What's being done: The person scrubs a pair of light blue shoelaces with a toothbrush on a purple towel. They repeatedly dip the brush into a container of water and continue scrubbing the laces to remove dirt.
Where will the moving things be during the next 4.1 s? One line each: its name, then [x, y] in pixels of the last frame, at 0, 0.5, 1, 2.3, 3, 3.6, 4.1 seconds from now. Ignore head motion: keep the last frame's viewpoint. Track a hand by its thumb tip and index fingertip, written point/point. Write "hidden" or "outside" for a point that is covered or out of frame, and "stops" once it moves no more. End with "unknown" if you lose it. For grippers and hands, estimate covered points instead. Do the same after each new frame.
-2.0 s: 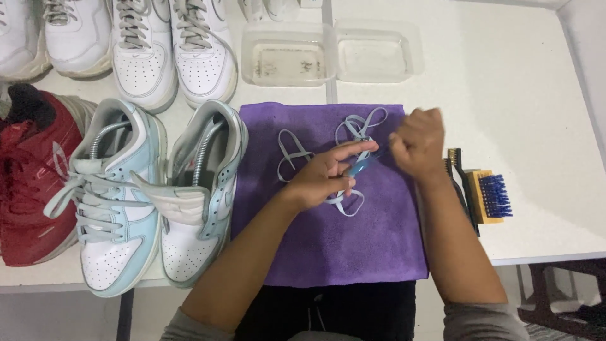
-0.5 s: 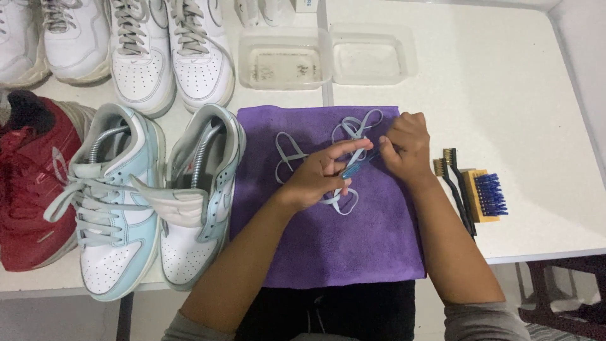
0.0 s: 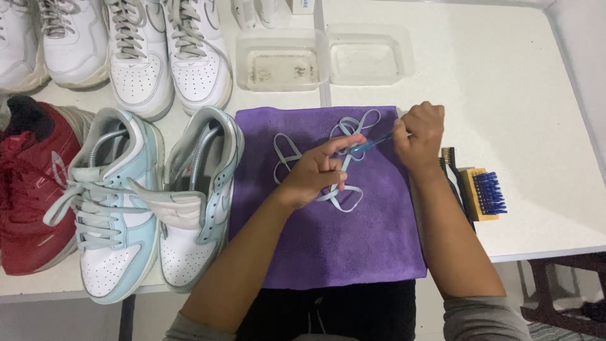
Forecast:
blue toothbrush: [381, 140] [374, 146] [365, 154] [381, 135] [372, 141] [398, 132] [416, 118]
left hand: [346, 176]/[360, 138] [344, 175]/[355, 133] [343, 174]/[353, 129] [342, 173]/[352, 129] [340, 171]/[351, 129] [342, 183]/[358, 150] [349, 176]/[359, 164]
right hand: [397, 119]/[404, 136] [388, 126]/[394, 140] [377, 132]/[385, 147] [398, 116]/[401, 132] [383, 124]/[390, 137] [378, 152]/[363, 144] [390, 122]/[389, 126]

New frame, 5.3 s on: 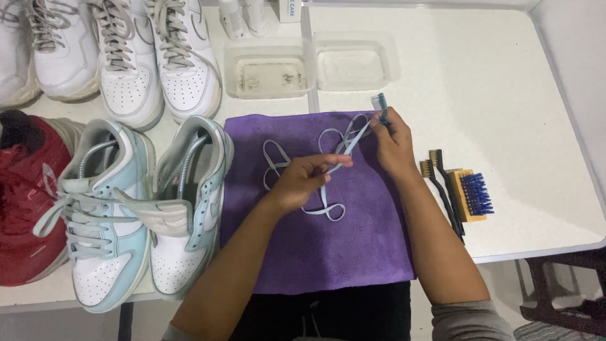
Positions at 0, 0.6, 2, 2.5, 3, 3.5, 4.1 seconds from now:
blue toothbrush: [383, 113] [371, 120] [345, 150] [380, 112] [380, 126] [380, 124] [368, 119]
light blue shoelace: [341, 161] [327, 154] [316, 157] [320, 154] [337, 164] [335, 161] [323, 154]
left hand: [332, 179]/[351, 158] [325, 171]/[333, 144] [319, 169]/[321, 130] [320, 171]/[320, 132] [333, 185]/[344, 152] [332, 168]/[342, 162] [322, 166]/[327, 142]
right hand: [373, 121]/[372, 125] [367, 128]/[374, 114] [349, 151]/[356, 147] [379, 125]/[374, 117] [361, 131]/[358, 125] [361, 128]/[357, 122] [355, 134]/[361, 113]

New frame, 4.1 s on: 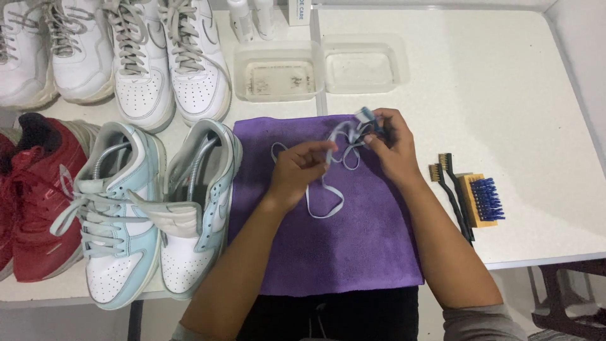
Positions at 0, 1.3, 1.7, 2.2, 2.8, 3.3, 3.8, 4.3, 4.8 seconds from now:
blue toothbrush: [376, 122] [351, 141] [357, 127] [356, 135] [359, 132] [348, 142] [386, 106] [388, 114] [392, 111]
light blue shoelace: [330, 156] [325, 150] [325, 149] [324, 152] [324, 150] [324, 152] [328, 150] [345, 160] [345, 159]
left hand: [329, 169]/[335, 145] [324, 158]/[329, 119] [323, 158]/[327, 122] [328, 158]/[331, 120] [326, 156]/[324, 114] [327, 157]/[327, 114] [330, 159]/[330, 117] [340, 178]/[353, 146] [346, 175]/[355, 155]
right hand: [363, 136]/[369, 116] [356, 140]/[368, 136] [368, 128]/[377, 123] [359, 136]/[368, 131] [363, 132]/[370, 128] [356, 142]/[365, 137] [396, 113]/[395, 109] [364, 127]/[363, 123] [375, 116]/[376, 112]

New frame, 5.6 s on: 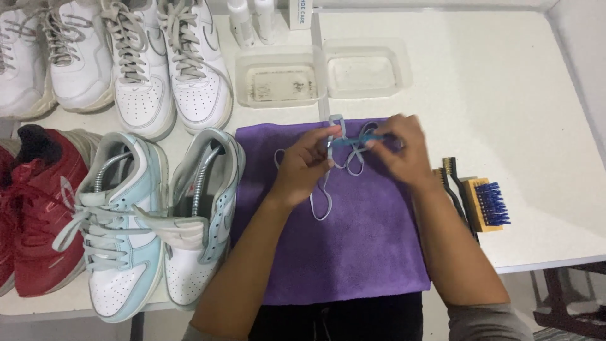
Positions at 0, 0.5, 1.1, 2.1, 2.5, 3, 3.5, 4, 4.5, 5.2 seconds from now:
blue toothbrush: [366, 139] [367, 138] [333, 94] [377, 114] [361, 147] [362, 155] [366, 155] [367, 154] [387, 137] [410, 132]
light blue shoelace: [331, 156] [329, 158] [318, 156] [322, 157] [329, 158] [337, 158] [335, 161] [338, 159] [339, 162] [353, 170]
left hand: [335, 165]/[341, 127] [330, 163]/[336, 127] [321, 158]/[319, 121] [322, 159]/[322, 122] [336, 164]/[338, 125] [340, 170]/[348, 132] [341, 172]/[350, 130] [345, 172]/[352, 126] [338, 176]/[343, 133] [348, 182]/[362, 165]
right hand: [365, 142]/[374, 132] [371, 140]/[381, 132] [342, 99]/[351, 93] [388, 121]/[396, 116] [369, 148]/[375, 139] [369, 157]/[377, 149] [369, 156]/[380, 149] [371, 156]/[378, 149] [390, 142]/[392, 135] [386, 135]/[385, 127]

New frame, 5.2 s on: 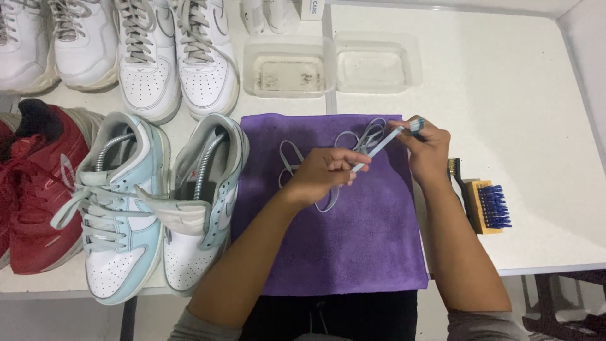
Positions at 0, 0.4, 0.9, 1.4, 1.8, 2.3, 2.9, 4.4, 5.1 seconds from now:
blue toothbrush: [417, 130] [406, 130] [390, 130] [373, 134] [365, 146] [377, 139] [378, 141] [372, 148] [380, 147]
light blue shoelace: [357, 165] [361, 168] [349, 157] [336, 150] [336, 149] [339, 149] [342, 149] stops
left hand: [352, 176]/[368, 160] [357, 176]/[373, 170] [350, 163]/[360, 147] [336, 153]/[341, 125] [335, 155]/[342, 120] [339, 154]/[344, 117] [343, 158]/[350, 117] [341, 166]/[354, 127] [341, 166]/[355, 126]
right hand: [393, 132]/[392, 124] [384, 134]/[381, 130] [374, 138]/[373, 131] [384, 133]/[387, 130] [375, 145]/[381, 139] [382, 138]/[387, 134] [381, 141]/[386, 138] [374, 147]/[379, 146] [381, 146]/[386, 143]

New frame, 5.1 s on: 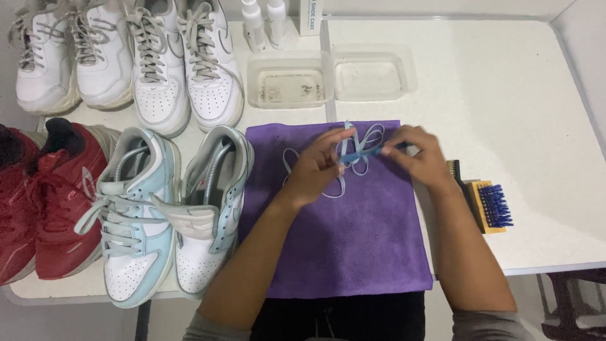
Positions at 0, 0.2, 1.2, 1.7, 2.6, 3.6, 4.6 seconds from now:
blue toothbrush: [378, 152] [368, 155] [392, 144] [412, 130] [347, 99] [383, 140] [379, 141]
light blue shoelace: [344, 156] [343, 156] [359, 171] [360, 165] [344, 158] stops
left hand: [340, 171]/[351, 133] [340, 172]/[352, 134] [354, 188]/[372, 157] [353, 180]/[367, 168] [340, 166]/[351, 147] [341, 164]/[345, 129] [342, 170]/[351, 130]
right hand: [379, 150]/[384, 148] [370, 156]/[377, 152] [376, 151]/[373, 143] [392, 133]/[390, 128] [369, 109]/[361, 103] [390, 145]/[390, 137] [392, 142]/[393, 139]

